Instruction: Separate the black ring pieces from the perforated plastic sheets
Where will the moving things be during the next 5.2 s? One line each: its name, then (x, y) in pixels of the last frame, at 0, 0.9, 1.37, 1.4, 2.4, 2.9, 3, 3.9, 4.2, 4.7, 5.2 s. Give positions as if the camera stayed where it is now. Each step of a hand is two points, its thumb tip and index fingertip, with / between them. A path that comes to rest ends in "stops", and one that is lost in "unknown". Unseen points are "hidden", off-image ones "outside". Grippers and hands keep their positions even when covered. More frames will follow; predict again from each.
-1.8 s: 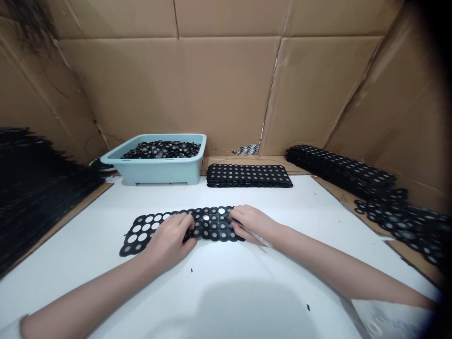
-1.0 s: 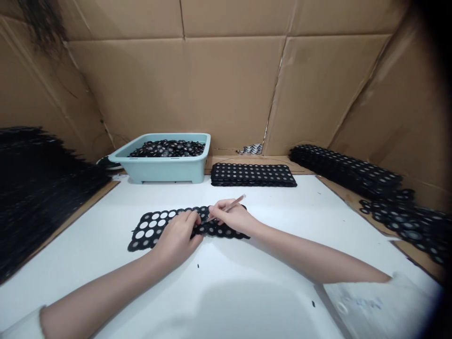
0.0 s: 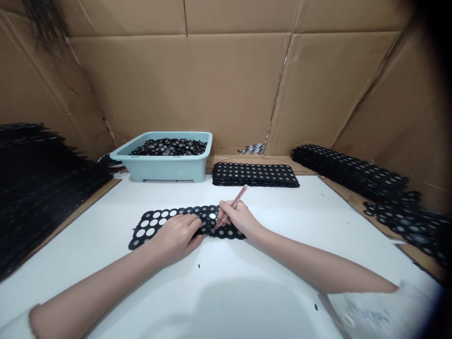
left hand: (201, 233)/(199, 232) (201, 226)/(195, 233) (200, 232)/(204, 231) (200, 232)/(203, 231) (208, 229)/(203, 235) (206, 229)/(202, 234) (206, 230)/(202, 233) (207, 226)/(205, 230) (199, 233)/(199, 236) (197, 229)/(205, 224) (202, 231)/(202, 230)
right hand: (219, 203)/(219, 219) (217, 208)/(215, 221) (213, 209)/(212, 222) (213, 209)/(212, 223) (217, 209)/(224, 221) (220, 205)/(222, 218) (220, 206)/(222, 218) (212, 213)/(219, 222) (212, 213)/(220, 225) (220, 209)/(223, 214) (219, 212)/(221, 214)

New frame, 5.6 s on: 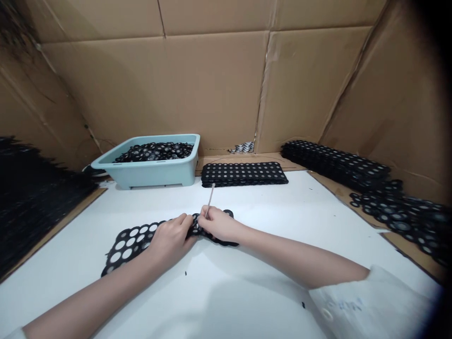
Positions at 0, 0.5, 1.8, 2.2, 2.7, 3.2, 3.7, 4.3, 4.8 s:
black perforated ring sheet: (189, 224) (184, 221) (184, 227) (184, 227) (184, 226) (183, 227) (183, 230) (181, 229) (181, 226)
thin pink pick tool: (209, 203) (215, 203) (221, 210) (219, 213) (213, 212) (212, 206) (212, 210) (220, 207) (220, 208)
left hand: (190, 232)/(189, 231) (194, 246)/(203, 248) (192, 241)/(187, 244) (190, 245)/(186, 250) (191, 240)/(189, 249) (191, 241)/(198, 237) (190, 245)/(189, 243) (190, 239)/(190, 241) (186, 239)/(195, 236)
right hand: (201, 220)/(203, 223) (204, 219)/(205, 223) (208, 218)/(208, 226) (207, 226)/(207, 232) (202, 227)/(206, 233) (202, 220)/(207, 229) (203, 224)/(208, 233) (207, 214)/(210, 224) (206, 216)/(207, 226)

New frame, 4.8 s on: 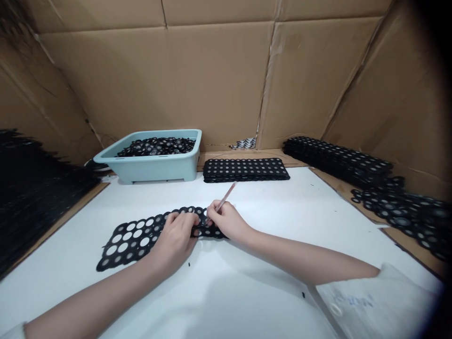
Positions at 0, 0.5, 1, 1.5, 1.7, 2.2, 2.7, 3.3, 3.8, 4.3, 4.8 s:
black perforated ring sheet: (184, 219) (183, 219) (181, 222) (177, 227) (176, 229) stops
thin pink pick tool: (222, 202) (214, 196) (214, 198) (216, 203) (216, 201) (226, 198) (222, 200) (215, 196) (216, 203) (216, 202) (223, 202)
left hand: (189, 232)/(198, 229) (193, 225)/(200, 223) (190, 233)/(195, 230) (183, 240)/(197, 232) (185, 240)/(194, 234) (180, 237)/(196, 225) (181, 233)/(194, 229) (184, 234)/(197, 228) (182, 238)/(191, 233) (180, 236)/(192, 232) (183, 231)/(193, 230)

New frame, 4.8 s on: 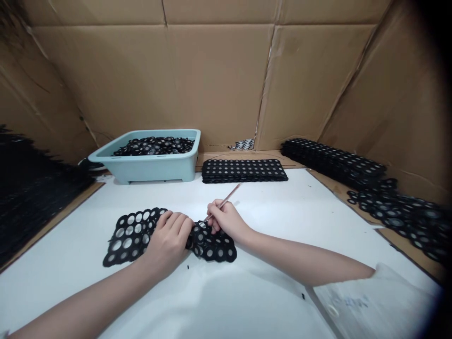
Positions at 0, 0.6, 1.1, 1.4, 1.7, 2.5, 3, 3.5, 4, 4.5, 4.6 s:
thin pink pick tool: (222, 202) (226, 202) (224, 201) (224, 203) (215, 201) (212, 200) (215, 201) (240, 205) (242, 220) stops
left hand: (182, 232)/(192, 231) (182, 230)/(192, 227) (180, 230)/(194, 226) (180, 232)/(196, 226) (184, 233)/(196, 231) (179, 229)/(196, 219) (200, 264)/(204, 222) (204, 251)/(198, 225) (203, 245)/(192, 225) (210, 227)/(201, 205) (212, 232)/(206, 209)
right hand: (209, 207)/(210, 215) (212, 204)/(213, 210) (210, 206)/(210, 211) (208, 206)/(209, 214) (202, 211)/(206, 222) (203, 209)/(203, 214) (205, 210)/(206, 215) (216, 210)/(216, 213) (225, 218)/(229, 223) (224, 220)/(222, 233) (224, 220)/(222, 233)

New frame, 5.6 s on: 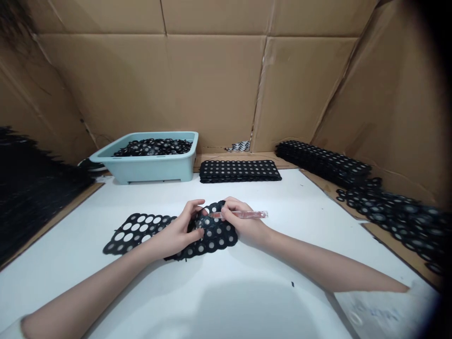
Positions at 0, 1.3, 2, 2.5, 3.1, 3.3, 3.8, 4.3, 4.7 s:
thin pink pick tool: (240, 215) (242, 228) (241, 224) (240, 230) (238, 240) (233, 238) (237, 236) (243, 218) (243, 221)
left hand: (202, 228)/(207, 204) (207, 225)/(203, 223) (206, 223)/(201, 222) (206, 221)/(199, 222) (206, 221)/(201, 222) (207, 222)/(203, 222) (205, 219)/(203, 219) (206, 216)/(196, 220) (209, 228)/(202, 225)
right hand: (225, 208)/(230, 220) (224, 219)/(228, 229) (224, 214)/(228, 227) (220, 221)/(228, 229) (217, 229)/(220, 230) (215, 223)/(216, 225) (217, 220)/(217, 223) (225, 215)/(229, 226) (223, 216)/(229, 227)

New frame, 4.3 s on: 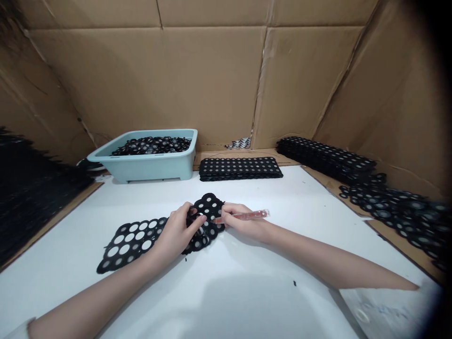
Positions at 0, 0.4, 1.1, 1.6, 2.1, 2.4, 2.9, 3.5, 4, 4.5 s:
black perforated ring sheet: (168, 234) (167, 235) (163, 239) (164, 242) (166, 242) (167, 242) (168, 245) (167, 243) stops
thin pink pick tool: (243, 217) (243, 219) (233, 242) (235, 228) (239, 208) (241, 211) (241, 210) (241, 216) (231, 238) (240, 212)
left hand: (204, 215)/(195, 219) (208, 227)/(201, 224) (206, 223)/(200, 229) (209, 220)/(205, 221) (211, 235)/(203, 224) (207, 231)/(206, 225) (206, 233)/(207, 223) (206, 231)/(208, 220) (204, 231)/(204, 225) (206, 229)/(207, 221)
right hand: (224, 214)/(228, 224) (222, 215)/(228, 226) (214, 224)/(217, 230) (216, 218)/(222, 227) (223, 213)/(221, 220) (224, 217)/(223, 226) (224, 218)/(227, 227) (223, 219)/(223, 228) (214, 228)/(217, 233) (221, 220)/(222, 228)

